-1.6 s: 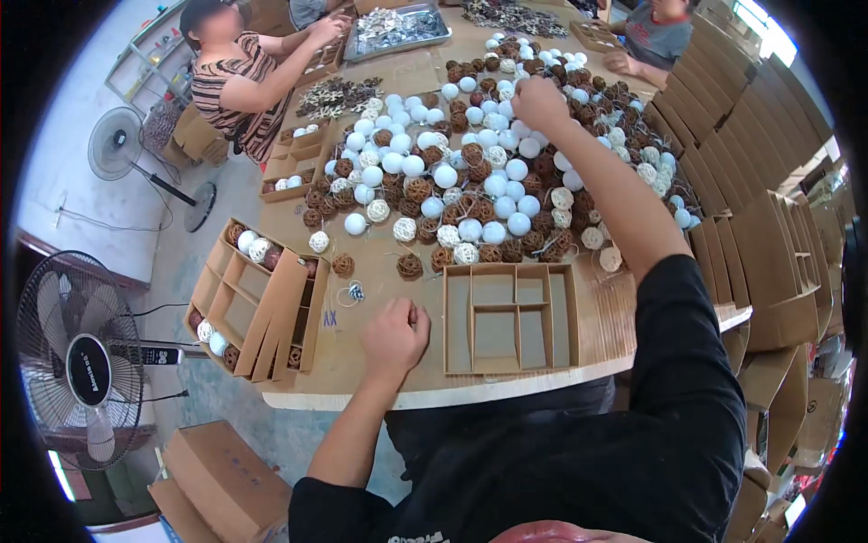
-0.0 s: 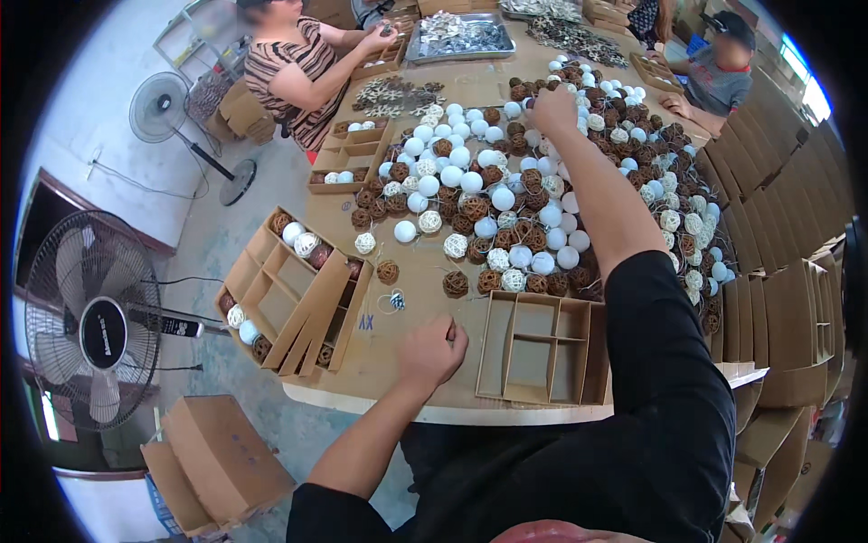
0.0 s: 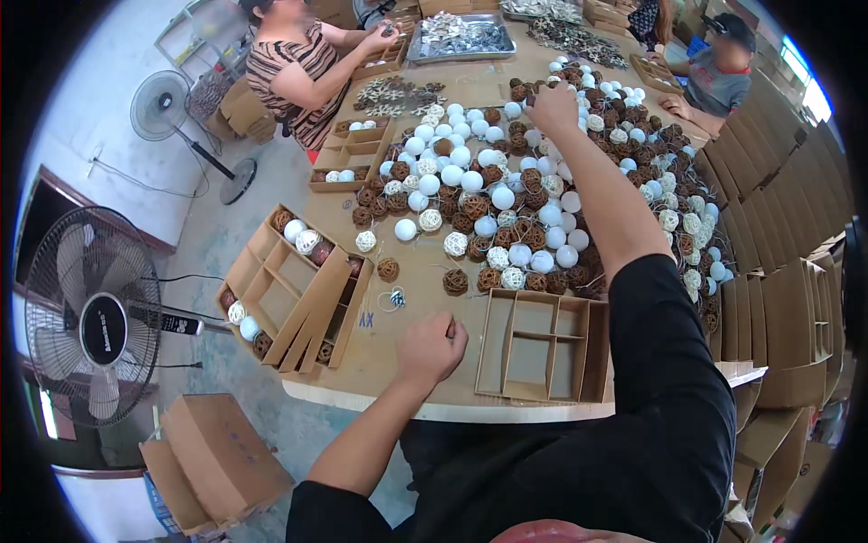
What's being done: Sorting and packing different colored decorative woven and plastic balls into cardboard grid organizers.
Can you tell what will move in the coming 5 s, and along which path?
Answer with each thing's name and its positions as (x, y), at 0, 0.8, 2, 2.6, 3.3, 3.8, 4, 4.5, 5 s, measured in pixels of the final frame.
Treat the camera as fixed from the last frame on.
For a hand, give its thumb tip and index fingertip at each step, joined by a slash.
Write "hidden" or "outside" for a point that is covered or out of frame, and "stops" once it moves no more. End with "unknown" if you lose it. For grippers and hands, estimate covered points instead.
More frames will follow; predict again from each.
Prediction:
dark red glitter ball: hidden (565, 395) (509, 324) (513, 325) (529, 329) stops
dark red glitter ball: hidden (565, 378) (581, 385) (594, 387) (598, 396) stops
white woven ball: hidden (631, 279) (631, 279) (631, 279) (638, 292) (606, 370) (611, 373) (599, 380) (602, 372)
white woven ball: (513, 278) (513, 278) (513, 278) (513, 278) (513, 278) (511, 268) (511, 265) (486, 263) (493, 325)
left hand: (458, 326)/(448, 334) (527, 387)/(541, 362) (484, 322)/(489, 297) (488, 327)/(489, 301) (500, 316)/(492, 300) (508, 278)/(504, 253) (511, 270)/(501, 246) (476, 261)/(483, 235) (482, 329)/(486, 303)
right hand: (525, 109)/(543, 96) (534, 394)/(534, 354) (577, 401)/(578, 375) (587, 402)/(591, 378) (629, 297)/(644, 285) (591, 381)/(594, 358) (593, 396)/(598, 354) (584, 413)/(590, 361) (580, 408)/(591, 354)

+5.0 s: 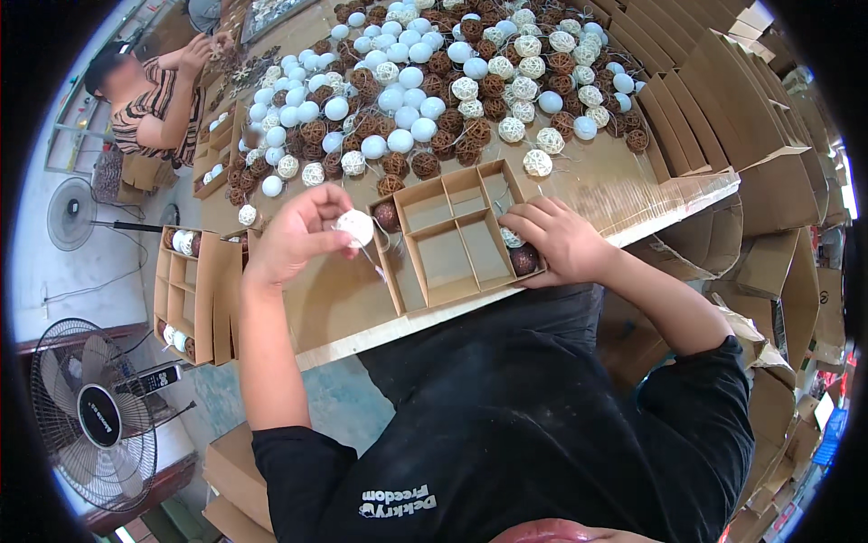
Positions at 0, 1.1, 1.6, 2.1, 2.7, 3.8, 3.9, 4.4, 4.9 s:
white woven ball: (354, 228) (393, 231) stops
smooth white ball: (273, 186) (273, 186) (280, 183) (331, 215) (402, 259) stops
left hand: (350, 237)/(349, 211) (343, 188)/(328, 176) (290, 190)/(277, 169) (407, 274)/(400, 251) (407, 276)/(401, 259) (445, 294)/(416, 281) stops
right hand: (522, 281)/(504, 218) (522, 278)/(507, 212) (521, 277)/(503, 215) (523, 281)/(504, 215) (439, 105)/(437, 101) (501, 188)/(522, 187) (498, 181)/(524, 185) (512, 192)/(529, 183) (530, 197)/(531, 181)

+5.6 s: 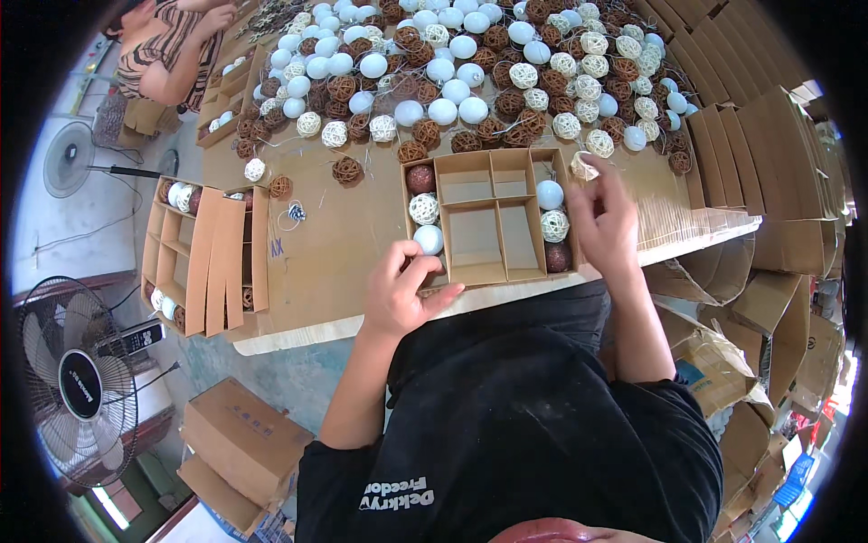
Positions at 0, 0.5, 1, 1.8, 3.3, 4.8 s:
brown woven ball: (347, 171) (347, 171) (386, 254) (440, 266) (440, 276) (438, 278)
brown woven ball: hidden hidden hidden (510, 103) (526, 106) (540, 165)
left hand: (464, 283)/(435, 270) (342, 186)/(324, 172) (384, 265)/(392, 234) (463, 267)/(437, 254) (476, 288)/(442, 259) (477, 287)/(443, 264)
right hand: (570, 187)/(582, 161) (588, 158)/(606, 140) (589, 160)/(608, 141) (542, 71)/(555, 43) (520, 117)/(534, 96) (550, 153)/(546, 128)

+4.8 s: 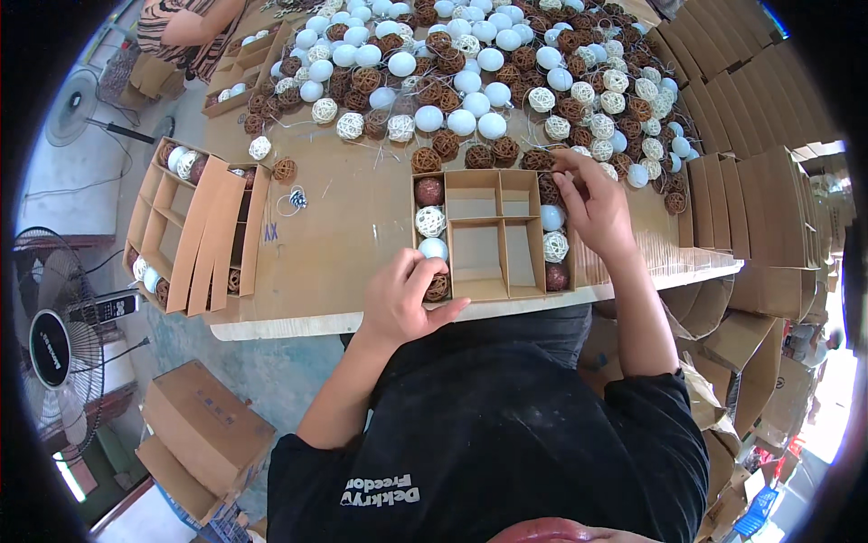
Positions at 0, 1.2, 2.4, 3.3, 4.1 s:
cardboard grid tray: (494, 235) (492, 237) (398, 220) (142, 237) (142, 237)
dark red glitter ball: (429, 191) (429, 191) (296, 155) hidden (168, 189)
dark red glitter ball: (556, 276) hidden (499, 294) hidden hidden
white woven ball: (555, 246) hidden (500, 243) hidden (128, 306)
white woven ball: (430, 221) (430, 221) (295, 201) (157, 181) (157, 181)
smooth white ball: (433, 250) (433, 250) (300, 249) (146, 176) (146, 176)
smooth white ball: (551, 217) hidden (499, 190) hidden (118, 294)
brown woven ball: (549, 189) hidden (503, 142) hidden hidden
cardboard grid tray: hidden hidden hidden (822, 258) (476, 312)
left hand: (471, 298)/(440, 271) (471, 297)/(441, 268) (389, 329)/(386, 321) (170, 285)/(169, 275) (395, 321)/(412, 303)
right hand: (558, 178)/(557, 154) (504, 245)/(552, 166) (622, 244)/(607, 195) (817, 288)/(823, 260) (540, 323)/(542, 318)

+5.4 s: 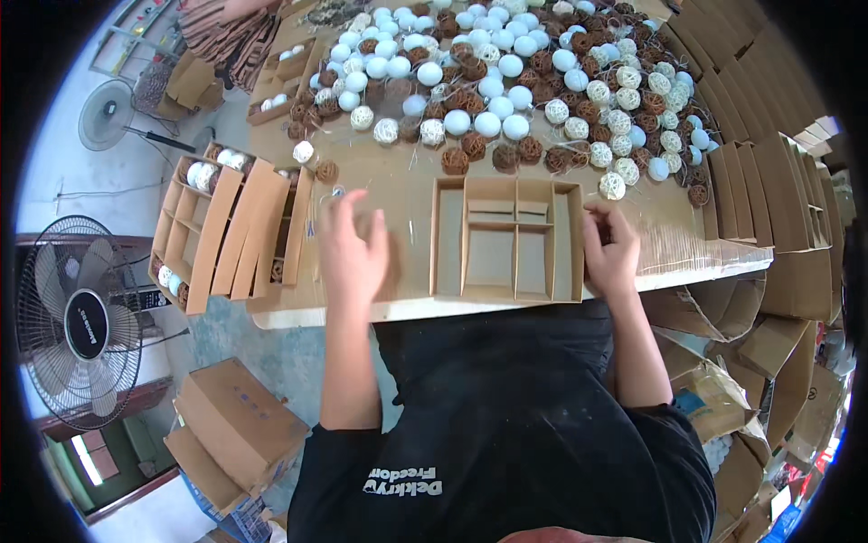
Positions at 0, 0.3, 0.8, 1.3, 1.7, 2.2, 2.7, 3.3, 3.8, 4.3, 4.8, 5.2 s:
dark red glitter ball: hidden hidden hidden hidden hidden hidden hidden hidden hidden hidden (479, 24) (432, 67)
dark red glitter ball: hidden hidden hidden hidden hidden hidden hidden hidden hidden hidden (498, 22) (540, 33)
small blue pinecone ornament: (338, 193) (336, 196) (334, 200) (332, 204) (311, 258) stops
left hand: (388, 221)/(374, 200) (372, 164)/(360, 144) (415, 93)/(405, 74) (392, 228)/(362, 188) (388, 242)/(369, 203) (409, 213)/(391, 172) (426, 213)/(405, 166) (431, 215)/(409, 166) (431, 205)/(407, 160) (411, 199)/(412, 179) (491, 38)/(478, 0) (457, 77)/(448, 60)
right hand: (586, 220)/(588, 207) (567, 236)/(575, 195) (577, 226)/(577, 198) (576, 229)/(577, 208) (569, 226)/(575, 206) (555, 17)/(555, 12) (531, 2)/outside (551, 3)/outside outside outside (473, 35)/(473, 25) (538, 40)/(537, 12)

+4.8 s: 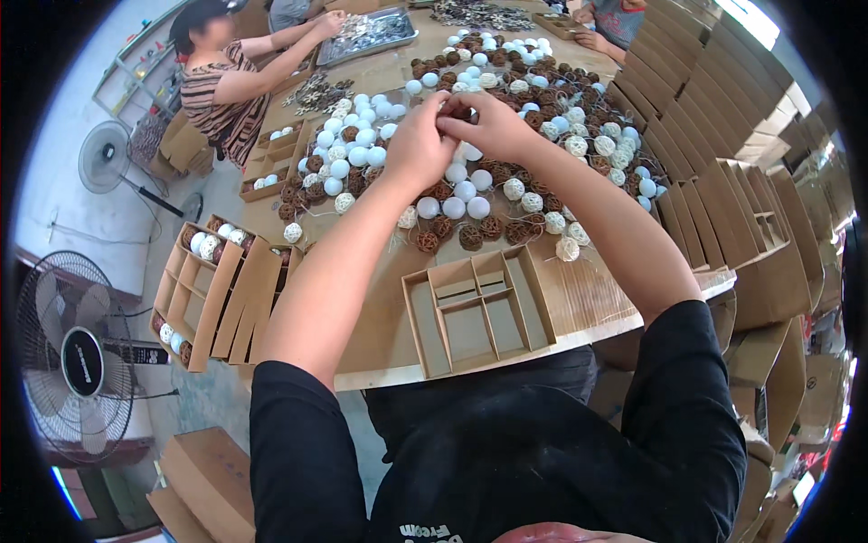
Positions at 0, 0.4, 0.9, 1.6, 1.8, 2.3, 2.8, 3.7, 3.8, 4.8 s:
cream woven ball: (567, 248) (567, 248) (567, 248) (567, 248) (567, 248) (567, 248) (567, 248) (567, 248) (566, 250) (531, 325)
dark red glitter ball: (446, 115) (409, 158) (401, 298) (419, 290) (422, 292) (423, 291) (421, 285) stops
dark red glitter ball: (462, 111) (499, 118) (539, 291) (532, 349) stops
left hand: (456, 128)/(445, 93) (428, 167)/(420, 151) (401, 314)/(404, 286) (424, 309)/(419, 282) (417, 306)/(418, 279) (421, 306)/(421, 281) (423, 297)/(421, 277) (407, 237)/(402, 221) (404, 224)/(405, 206) (398, 229)/(388, 208)
right hand: (441, 127)/(441, 116) (496, 126)/(495, 98) (539, 307)/(538, 279) (551, 370)/(532, 344) (553, 370)/(532, 350) (548, 373)/(531, 352) (547, 369)/(533, 355) (563, 300)/(571, 271) (566, 264)/(576, 234) (529, 358)/(528, 304)

